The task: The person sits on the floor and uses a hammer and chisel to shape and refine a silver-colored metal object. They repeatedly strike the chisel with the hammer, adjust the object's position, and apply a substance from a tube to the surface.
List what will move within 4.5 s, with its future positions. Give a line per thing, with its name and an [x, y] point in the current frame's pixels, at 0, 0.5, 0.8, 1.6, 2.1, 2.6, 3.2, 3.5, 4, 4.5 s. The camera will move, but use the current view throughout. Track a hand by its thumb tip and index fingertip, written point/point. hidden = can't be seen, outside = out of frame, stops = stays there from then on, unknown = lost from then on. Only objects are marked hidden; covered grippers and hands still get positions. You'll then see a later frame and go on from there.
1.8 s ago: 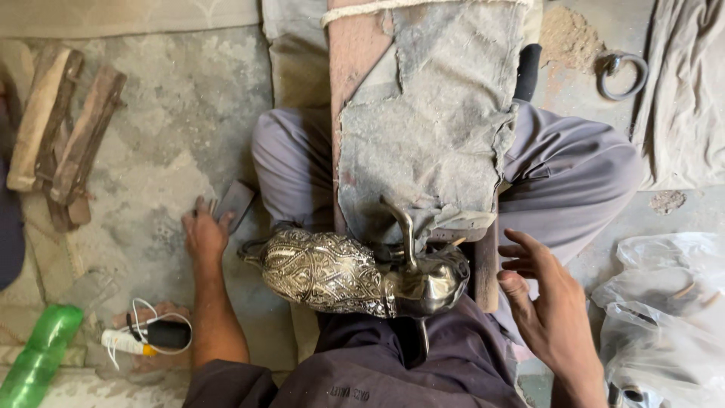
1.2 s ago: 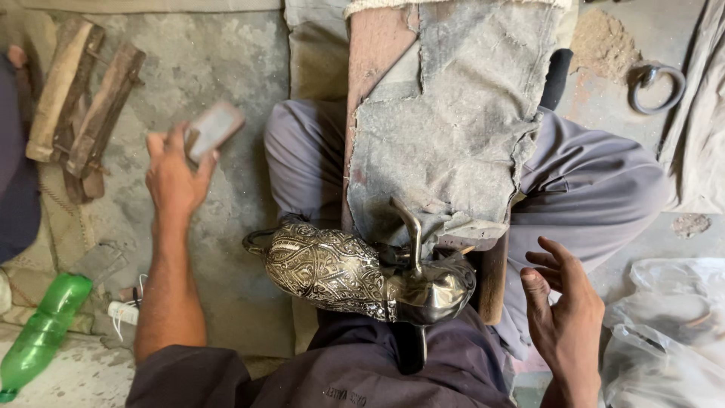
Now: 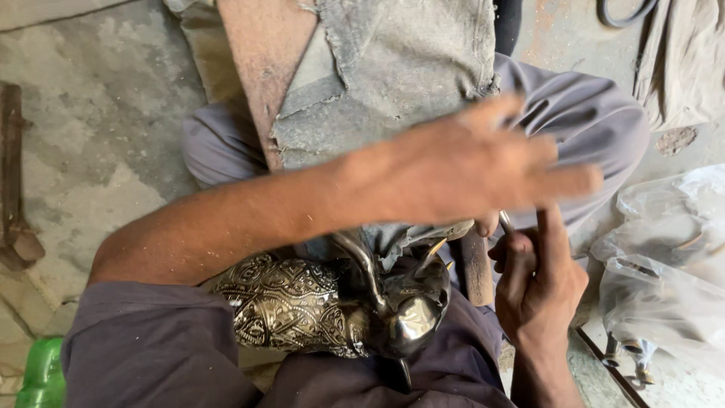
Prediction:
rectangular sharpening stone: [454, 191] [452, 183] [453, 181] [452, 180] [453, 173] [457, 175] stops
small engraving chisel: [506, 223] [481, 248] [476, 249] [479, 250] [484, 229] [488, 199] [484, 227] [486, 208] [482, 224] [484, 225]
left hand: [550, 184]/[588, 181] [483, 148]/[460, 124] [480, 147]/[465, 130] [478, 128]/[474, 115] [494, 122]/[483, 103] [497, 119]/[487, 101] [495, 111]/[488, 100] [496, 112]/[488, 97] [494, 105]/[487, 96] [499, 106]/[488, 96]
right hand: [523, 238]/[530, 212] [476, 260]/[489, 251] [471, 257]/[483, 252] [481, 265]/[493, 253] [484, 237]/[496, 230] [492, 230]/[499, 221] [484, 237]/[495, 228] [489, 227]/[499, 214] [485, 236]/[495, 224] [485, 234]/[496, 224]

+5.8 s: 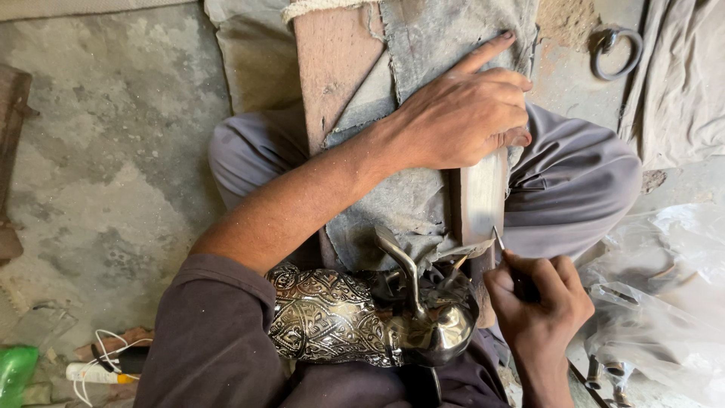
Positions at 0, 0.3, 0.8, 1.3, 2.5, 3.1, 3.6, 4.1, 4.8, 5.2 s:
rectangular sharpening stone: [483, 196] [479, 195] [481, 197] [479, 197] [481, 202] [482, 203] [481, 198] [480, 196] [471, 188] [470, 185]
small engraving chisel: [502, 247] [507, 204] [503, 215] [505, 224] [497, 261] [497, 255] [498, 199] [498, 204] [498, 190] [492, 223]
left hand: [513, 134]/[511, 128] [515, 137]/[509, 127] [520, 141]/[511, 131] [519, 143]/[509, 131] [517, 151]/[510, 141] [527, 151]/[509, 139] [519, 118]/[522, 109] [522, 117]/[529, 105] [513, 110]/[512, 94] [509, 106]/[508, 91]
right hand: [506, 254]/[514, 248] [511, 225]/[518, 223] [507, 230]/[515, 224] [505, 236]/[520, 228] [494, 281]/[508, 258] [502, 276]/[507, 261] [505, 233]/[507, 221] [504, 226]/[507, 215] [501, 214]/[503, 200] [496, 237]/[498, 221]

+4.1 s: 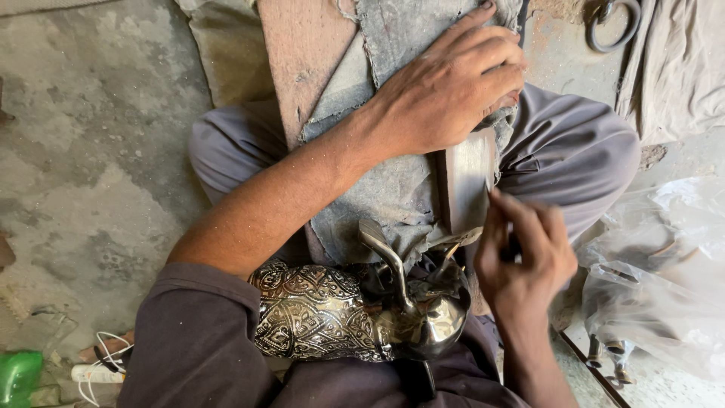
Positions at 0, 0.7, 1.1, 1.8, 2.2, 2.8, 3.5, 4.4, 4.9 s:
small engraving chisel: [489, 188] [488, 173] [483, 208] [484, 167] [486, 145] [487, 184] [482, 198] [482, 235] [487, 171]
left hand: [510, 94]/[518, 81] [501, 88]/[501, 70] [497, 83]/[495, 67] [496, 81]/[495, 64] [497, 82]/[497, 63] [499, 84]/[498, 65] [497, 86]/[501, 68] [509, 93]/[507, 76] [511, 90]/[509, 74]
right hand: [496, 211]/[499, 198] [492, 198]/[494, 184] [488, 222]/[489, 206] [490, 199]/[491, 179] [492, 181]/[493, 162] [493, 203]/[493, 187] [487, 209]/[488, 194] [482, 258]/[491, 236] [491, 197]/[490, 186]

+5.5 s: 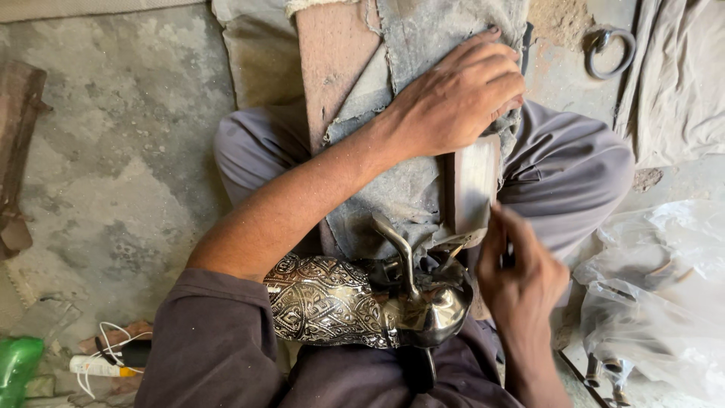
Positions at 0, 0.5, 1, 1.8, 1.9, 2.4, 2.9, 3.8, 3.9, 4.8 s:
small engraving chisel: [493, 204] [491, 218] [489, 225] [575, 283] [587, 291] [356, 340] [292, 320] [334, 234] [337, 233] [340, 228]
flat wooden mallet stick: [479, 297] [479, 297] [479, 297] [479, 297] [479, 297] [479, 297] [477, 225] [454, 83] [411, 84] [357, 90]
left hand: [516, 103]/[514, 88] [516, 100]/[515, 87] [516, 100]/[517, 87] [513, 101]/[512, 81] [488, 159]/[488, 135] [361, 358]/[355, 325] [294, 327]/[289, 310] [366, 253]/[337, 225] [368, 253]/[341, 215] [369, 245]/[341, 213]
right hand: [495, 216]/[495, 206] [496, 224]/[495, 214] [493, 229]/[493, 218] [584, 296]/[614, 272] [584, 303]/[629, 276] [508, 302]/[548, 266] [468, 246]/[501, 214] [521, 146]/[512, 84] [496, 130]/[471, 66] [465, 92]/[420, 75]

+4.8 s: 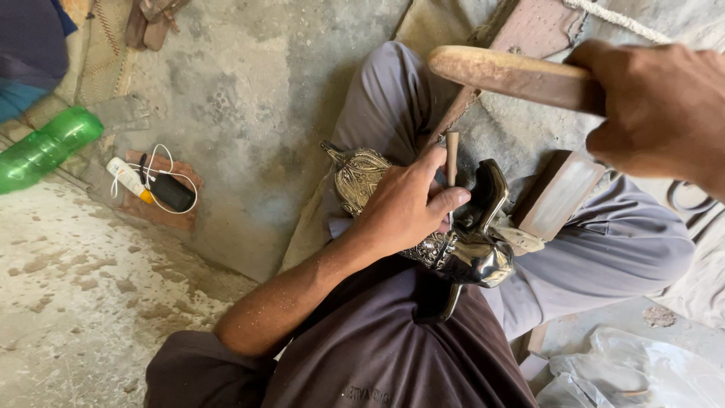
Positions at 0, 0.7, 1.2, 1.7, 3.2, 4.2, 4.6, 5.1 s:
small engraving chisel: [451, 170] [455, 175] [452, 175] [456, 182] [450, 210] [443, 224] hidden hidden
flat wooden mallet stick: [530, 82] [528, 113] [547, 109] [562, 95] [562, 176] [562, 193] [551, 219] [555, 221]
left hand: [469, 194]/[456, 162] [471, 202]/[451, 176] [472, 204]/[449, 183] [472, 212]/[455, 186] [463, 234]/[452, 207] [459, 243]/[442, 228] [459, 251]/[446, 236] [450, 255]/[444, 229]
right hand: [610, 130]/[580, 101] [614, 118]/[586, 81] [640, 131]/[595, 81] [663, 138]/[622, 93] [710, 200]/[655, 138] [677, 219]/[638, 165] [653, 239]/[631, 188] [677, 272]/[629, 191]

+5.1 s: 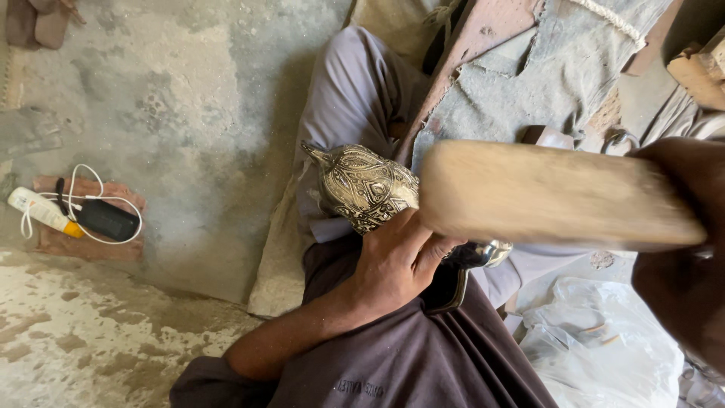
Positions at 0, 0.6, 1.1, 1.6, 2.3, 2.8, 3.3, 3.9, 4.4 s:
flat wooden mallet stick: [561, 195] [539, 214] [538, 216] [524, 221] [513, 236] [498, 280] [488, 263] [464, 284] [454, 291]
left hand: [454, 241]/[445, 216] [456, 245]/[446, 225] [449, 248]/[442, 229] [440, 250]/[430, 233] [438, 257]/[431, 239] [419, 260]/[417, 246] [422, 262]/[415, 251] stops
right hand: [678, 228]/[630, 159] [644, 221]/[612, 161] [634, 231]/[609, 171] [614, 224]/[608, 173] [607, 257]/[596, 192] [592, 255]/[589, 201] [587, 256]/[576, 206] [568, 259]/[555, 209] [565, 263]/[544, 207]

